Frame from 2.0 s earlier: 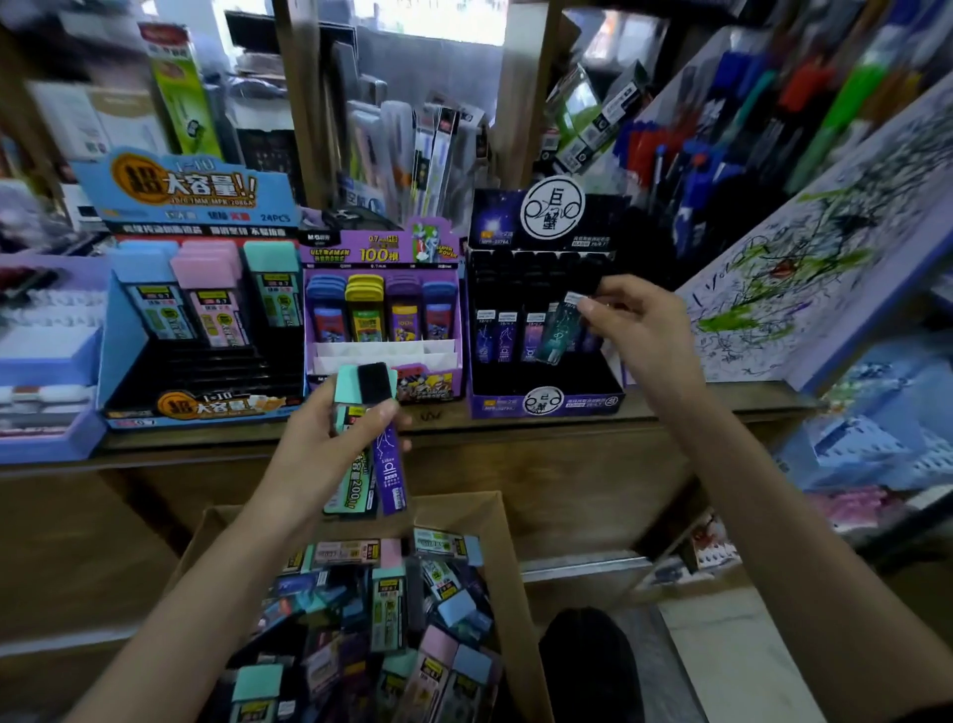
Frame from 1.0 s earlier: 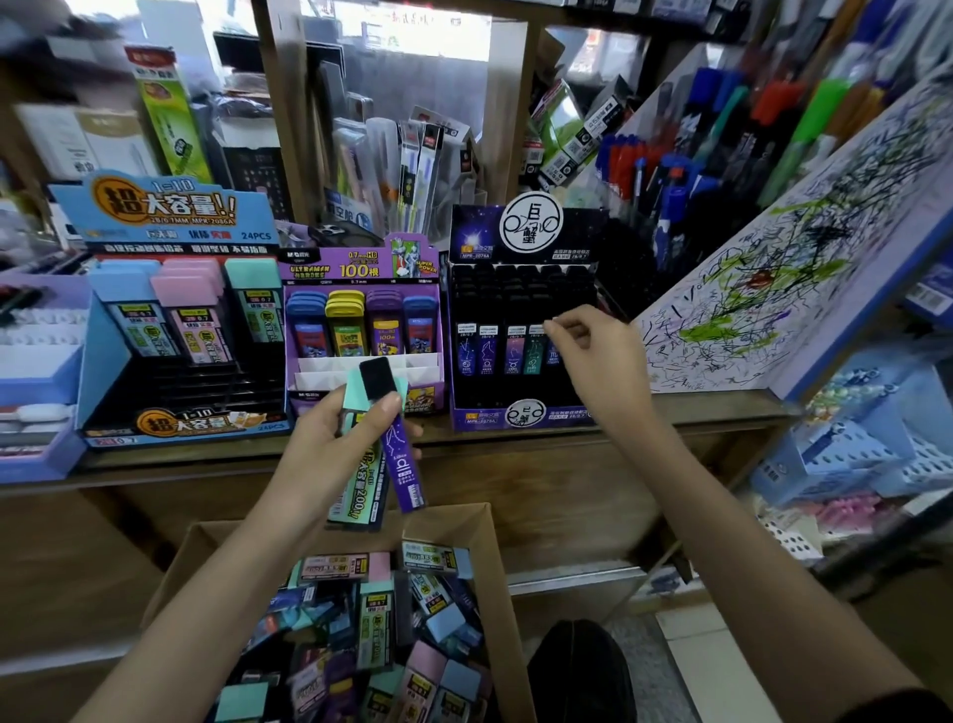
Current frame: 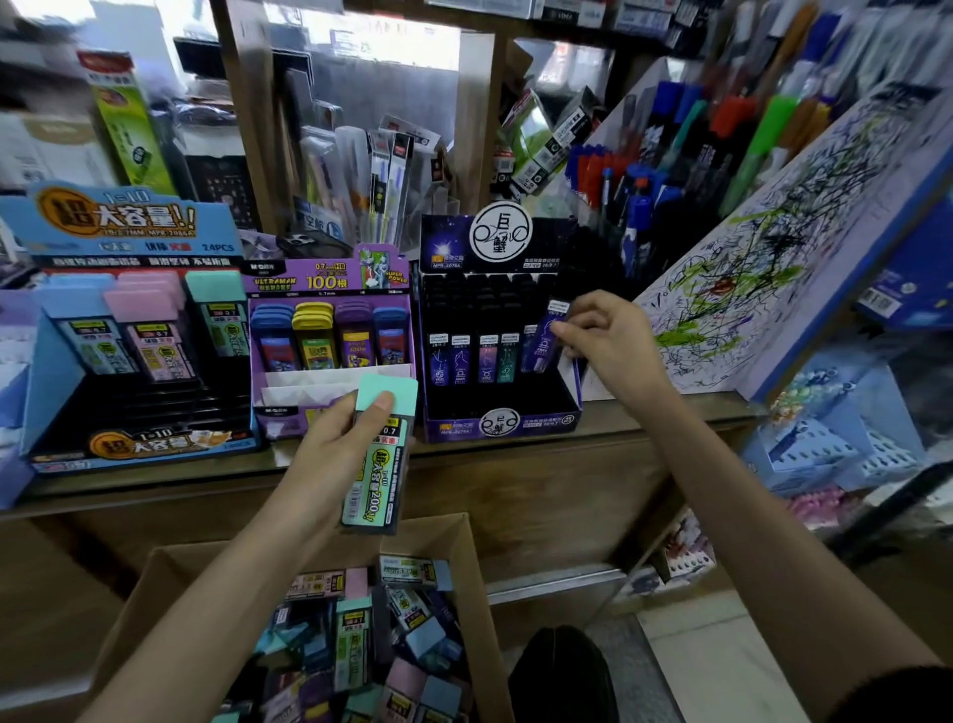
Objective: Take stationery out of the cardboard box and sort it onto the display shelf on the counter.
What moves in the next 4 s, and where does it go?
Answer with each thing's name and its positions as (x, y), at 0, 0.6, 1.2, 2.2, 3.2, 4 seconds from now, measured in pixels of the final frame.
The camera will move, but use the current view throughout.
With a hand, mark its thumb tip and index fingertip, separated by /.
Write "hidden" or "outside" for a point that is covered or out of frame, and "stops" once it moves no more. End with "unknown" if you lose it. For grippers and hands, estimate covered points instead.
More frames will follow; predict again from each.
purple slim lead tube: (546, 337) (533, 359) stops
mint-capped lead case: (378, 455) (374, 461) (335, 443) (214, 319) (216, 312) (233, 319)
left hand: (385, 394)/(405, 399) (387, 402)/(407, 403) (328, 392)/(354, 378) (157, 450)/(153, 410) stops
right hand: (552, 326)/(559, 320) (535, 354)/(537, 349) (367, 364)/(363, 361) (186, 281)/(190, 266) (201, 270)/(207, 266) (219, 286)/(228, 269)

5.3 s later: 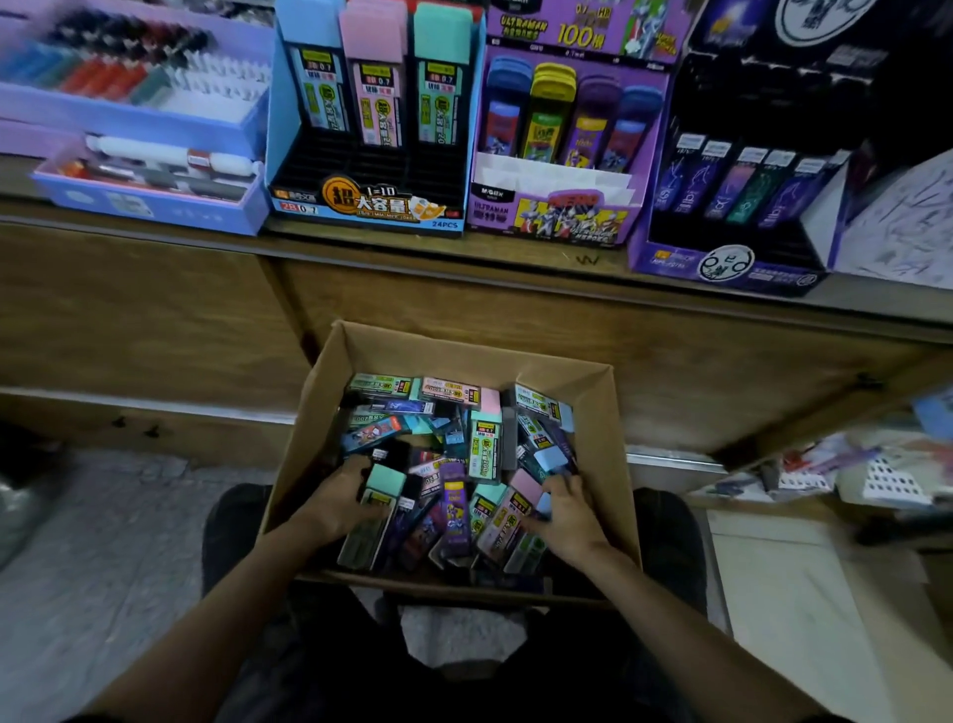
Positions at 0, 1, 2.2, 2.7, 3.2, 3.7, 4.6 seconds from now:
mint-capped lead case: (371, 517) (400, 489) hidden (407, 316) (171, 266) (120, 257) (220, 249)
pink-capped lead case: (508, 516) (469, 526) (495, 388) (398, 241) (185, 195) (160, 187) (262, 171)
blue-capped lead case: hidden (510, 536) (535, 406) (580, 168) (315, 14) (308, 67) (298, 53)
left hand: (388, 508)/(373, 469) (410, 483)/(412, 470) (528, 406)/(530, 375) (437, 263)/(429, 235) (233, 210)/(223, 181) (208, 203)/(196, 176) (304, 195)/(291, 169)
right hand: (521, 515)/(542, 491) (494, 504)/(495, 491) (555, 356)/(551, 348) (628, 100)/(637, 85) outside (291, 10)/outside (282, 111)/(276, 75)

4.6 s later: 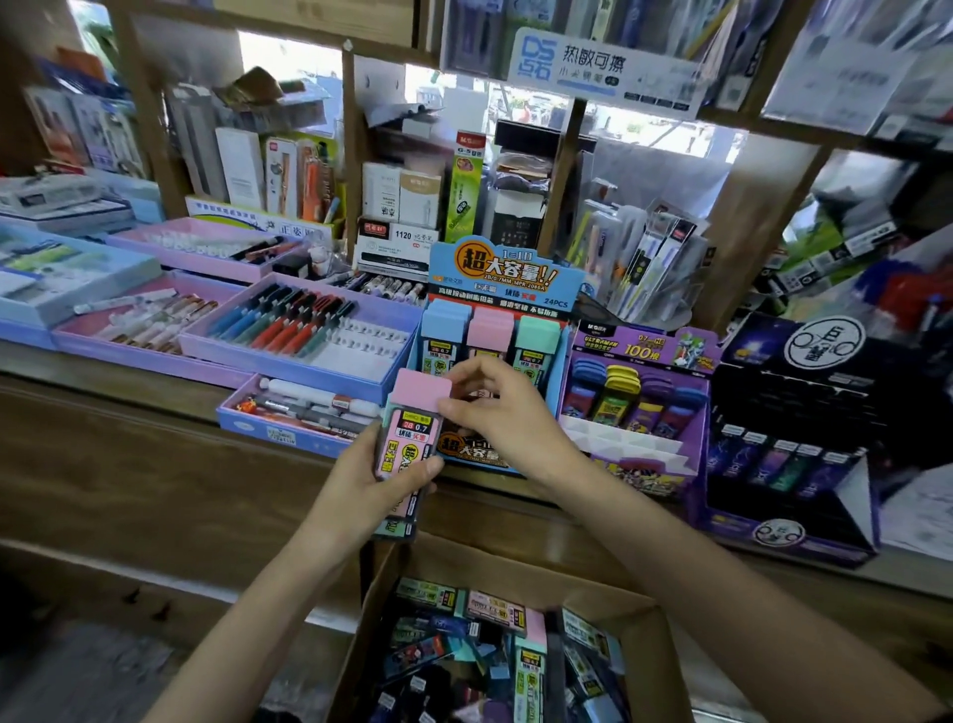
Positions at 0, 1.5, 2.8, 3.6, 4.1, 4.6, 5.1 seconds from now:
mint-capped lead case: (395, 526) (376, 470) (543, 342) (524, 370) (525, 364) stops
pink-capped lead case: (410, 440) (482, 360) (480, 367) stops
blue-capped lead case: (591, 686) (591, 686) (591, 686) (591, 686) (591, 686) (591, 686) (572, 712)
left hand: (436, 458)/(428, 436) (388, 440)/(405, 432) (487, 440)/(477, 395) (477, 454)/(469, 412) (478, 454)/(471, 411) (484, 545)/(483, 511) (454, 695)/(453, 648)
right hand: (435, 402)/(441, 385) (498, 335)/(494, 320) (562, 314)/(567, 300) (534, 344)/(532, 328) (540, 344)/(542, 327) (578, 470)/(570, 458) (590, 713)/(588, 689)

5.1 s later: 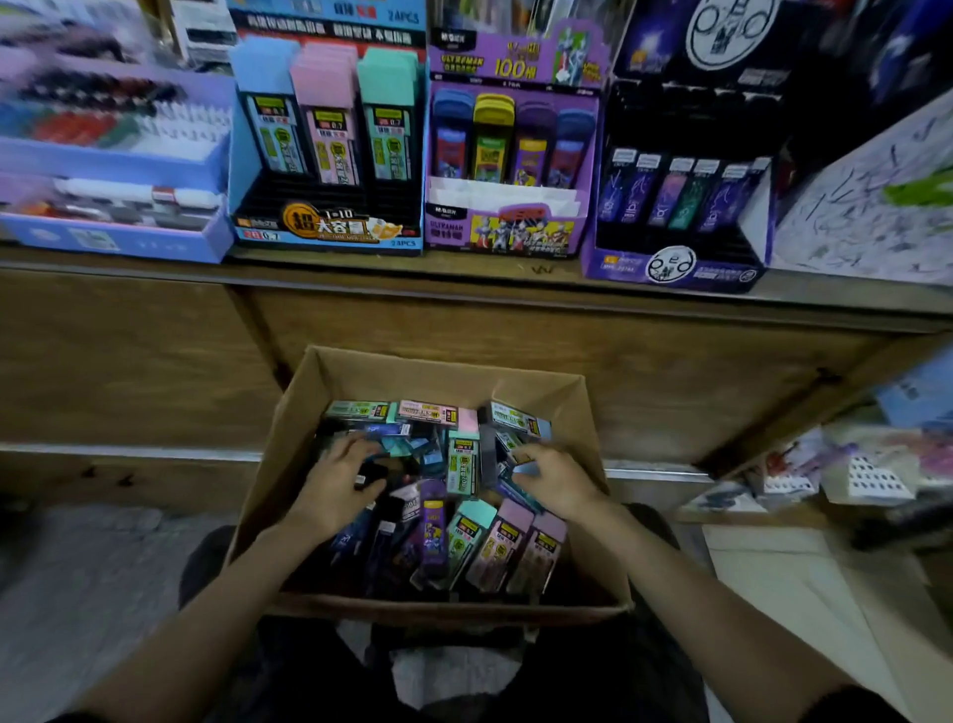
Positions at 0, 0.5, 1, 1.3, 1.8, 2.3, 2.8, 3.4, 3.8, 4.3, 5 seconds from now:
blue-capped lead case: (520, 422) (505, 428) (499, 453) (500, 452) (492, 452) (476, 472) (506, 434) (524, 363) (466, 270) (325, 184) (247, 86)
blue-capped lead case: (499, 477) (480, 500) (459, 525) (467, 529) (471, 513) (462, 527) (491, 442) (439, 322) (362, 243) (236, 166) (89, 217)
blue slim lead tube: hidden hidden (425, 487) (427, 493) (415, 475) (420, 466) (471, 426) (435, 387) (347, 328) (251, 265) (26, 188)
left hand: (384, 477)/(382, 444) (388, 481)/(372, 431) (400, 489)/(396, 468) (423, 503)/(425, 460) (409, 488)/(394, 479) (427, 486)/(415, 487) (493, 474)/(484, 458) (445, 357)/(446, 337) (354, 262)/(368, 250) (251, 196)/(239, 174) (61, 218)/(99, 208)
right hand: (512, 471)/(512, 456) (491, 446)/(506, 418) (477, 520)/(450, 507) (480, 475)/(502, 451) (481, 463)/(494, 459) (457, 511)/(477, 480) (493, 430)/(509, 413) (540, 366)/(535, 340) (483, 246)/(461, 223) (383, 163)/(368, 161) (245, 26)/(251, 23)

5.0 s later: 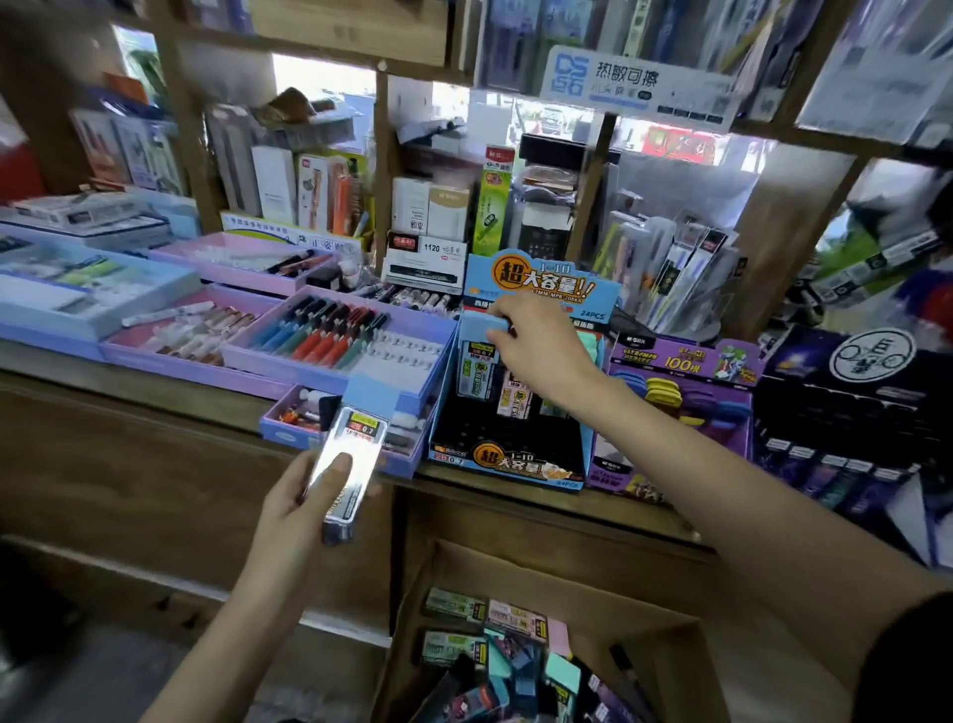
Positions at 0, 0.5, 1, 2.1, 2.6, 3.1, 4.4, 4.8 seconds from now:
blue-capped lead case: (476, 358) (469, 363) (470, 368) (472, 394) hidden hidden hidden hidden
blue-capped lead case: (353, 453) (371, 447) (371, 445) (497, 334) (468, 375) (460, 385) stops
blue slim lead tube: (325, 432) (341, 429) (345, 427) (375, 460) (376, 465) (435, 459) (928, 496) (909, 502)
left hand: (345, 461)/(359, 444) (362, 454)/(373, 437) (367, 451)/(377, 431) (383, 443)/(399, 444) (385, 449)/(400, 450) (444, 444)/(460, 449) (796, 553)/(804, 515) (794, 537)/(804, 513)
right hand: (490, 324)/(489, 316) (479, 327)/(476, 317) (479, 335)/(474, 325) (527, 301)/(523, 287) (478, 342)/(476, 323) (499, 356)/(490, 366) outside (944, 474)/(936, 448)

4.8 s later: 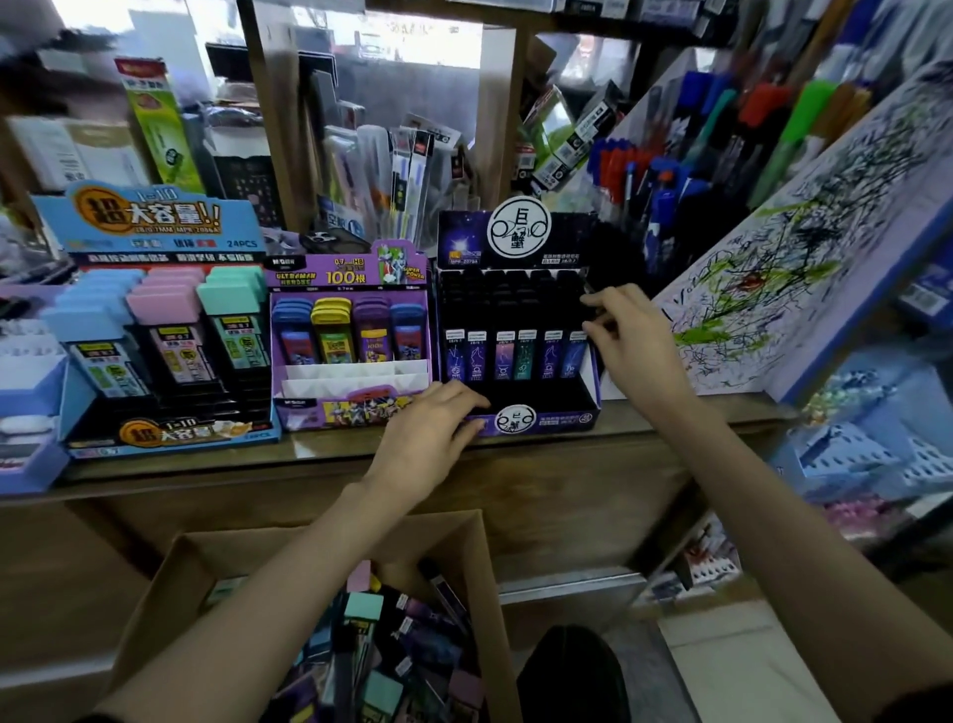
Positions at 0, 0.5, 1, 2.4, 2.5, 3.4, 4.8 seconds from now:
mint-capped lead case: (359, 628) (359, 628) (359, 637) (359, 645) (356, 645) (343, 641) (336, 462)
grey lead tube with black cap: (344, 668) (344, 668) (345, 684) (336, 671) (332, 670) (323, 686) (312, 537)
dark green slim lead tube: (421, 689) (421, 689) (421, 689) (427, 693) (410, 664) (440, 707) (339, 517)
dark slim lead tube: (426, 641) (426, 641) (426, 641) (413, 634) (415, 629) (439, 652) (470, 480)
left hand: (480, 415)/(492, 390) (384, 612)/(387, 585) (371, 650)/(334, 615) (354, 677)/(328, 669) (349, 672)/(327, 663) (348, 659)/(346, 645) (354, 508)/(351, 477)
right hand: (587, 321)/(582, 299) (509, 537)/(505, 513) (491, 615)/(488, 552) (394, 661)/(412, 602) (401, 660)/(419, 619) (415, 691)/(419, 659) (462, 427)/(435, 447)

